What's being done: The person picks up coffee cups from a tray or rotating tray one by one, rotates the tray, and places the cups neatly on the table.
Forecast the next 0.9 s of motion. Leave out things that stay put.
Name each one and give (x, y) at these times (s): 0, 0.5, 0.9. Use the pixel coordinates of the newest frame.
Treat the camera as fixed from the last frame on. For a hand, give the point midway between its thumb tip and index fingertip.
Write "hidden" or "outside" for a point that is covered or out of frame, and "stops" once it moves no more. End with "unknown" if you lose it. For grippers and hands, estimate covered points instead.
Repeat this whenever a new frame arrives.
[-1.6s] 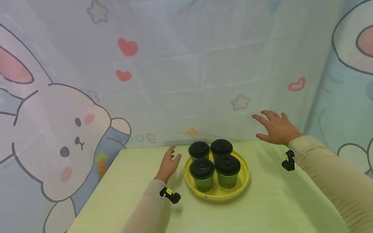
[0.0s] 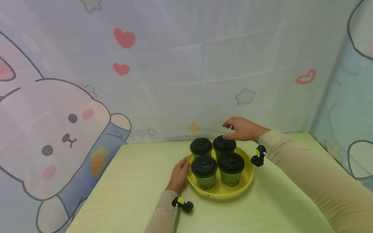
right hand: (219, 131) (216, 138) (217, 139)

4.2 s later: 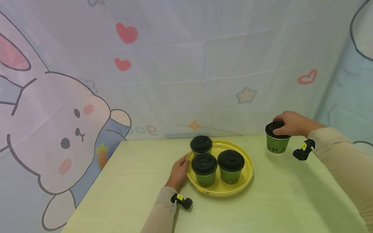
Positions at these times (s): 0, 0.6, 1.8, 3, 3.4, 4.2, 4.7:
green coffee cup with black lid: (278, 138) (296, 140) (310, 145) stops
left hand: (188, 153) (188, 153) (188, 153) (186, 152) (186, 152) (186, 152) (182, 136)
right hand: (267, 126) (285, 127) (301, 133) (275, 115) (254, 130) (250, 152) (251, 153)

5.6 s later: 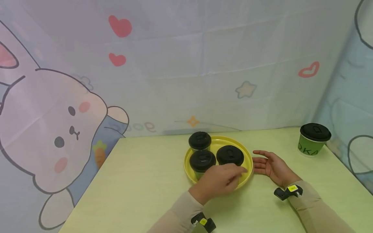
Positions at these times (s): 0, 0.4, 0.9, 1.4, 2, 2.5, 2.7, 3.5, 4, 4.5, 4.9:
green coffee cup with black lid: (200, 143) (200, 143) (200, 143) (201, 142) (206, 140) (210, 139) (211, 138) (211, 138) (211, 138) (212, 138) (214, 138)
green coffee cup with black lid: (203, 165) (203, 165) (203, 165) (201, 164) (197, 160) (195, 156) (195, 155) (195, 154) stops
green coffee cup with black lid: (230, 159) (230, 159) (230, 159) (228, 162) (222, 165) (219, 166) (218, 166) (217, 166) (217, 166) (215, 165) (213, 165)
left hand: (239, 170) (240, 178) (241, 182) (237, 182) (223, 189) (214, 189) (211, 187) (245, 181) (244, 182) (244, 183) (241, 183)

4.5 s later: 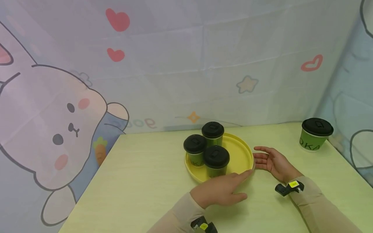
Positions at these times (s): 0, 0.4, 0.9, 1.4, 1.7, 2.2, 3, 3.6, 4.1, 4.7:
green coffee cup with black lid: (213, 135) (215, 134) (219, 136) (223, 137) (224, 137) (224, 137) (224, 137) (229, 138) stops
green coffee cup with black lid: (195, 150) (195, 148) (196, 142) (198, 138) (198, 138) (198, 138) (198, 138) (204, 134) stops
green coffee cup with black lid: (216, 162) (214, 161) (210, 159) (206, 158) (205, 158) (205, 158) (205, 158) (201, 154) stops
left hand: (245, 179) (241, 179) (236, 178) (227, 180) (228, 175) (238, 169) (240, 174) (230, 173) (225, 174) (230, 165)

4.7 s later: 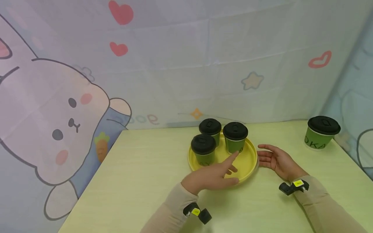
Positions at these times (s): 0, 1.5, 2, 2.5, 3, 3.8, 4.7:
left hand: (235, 163) (235, 166) (212, 162) (183, 143) (187, 143) stops
right hand: (255, 144) (256, 144) (255, 144) (255, 144) (255, 144) (252, 123) (228, 136)

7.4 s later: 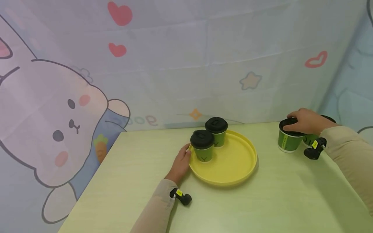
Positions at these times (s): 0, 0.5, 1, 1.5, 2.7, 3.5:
right hand: (279, 123) (280, 122) (275, 115) (257, 116) (258, 139) (258, 140)

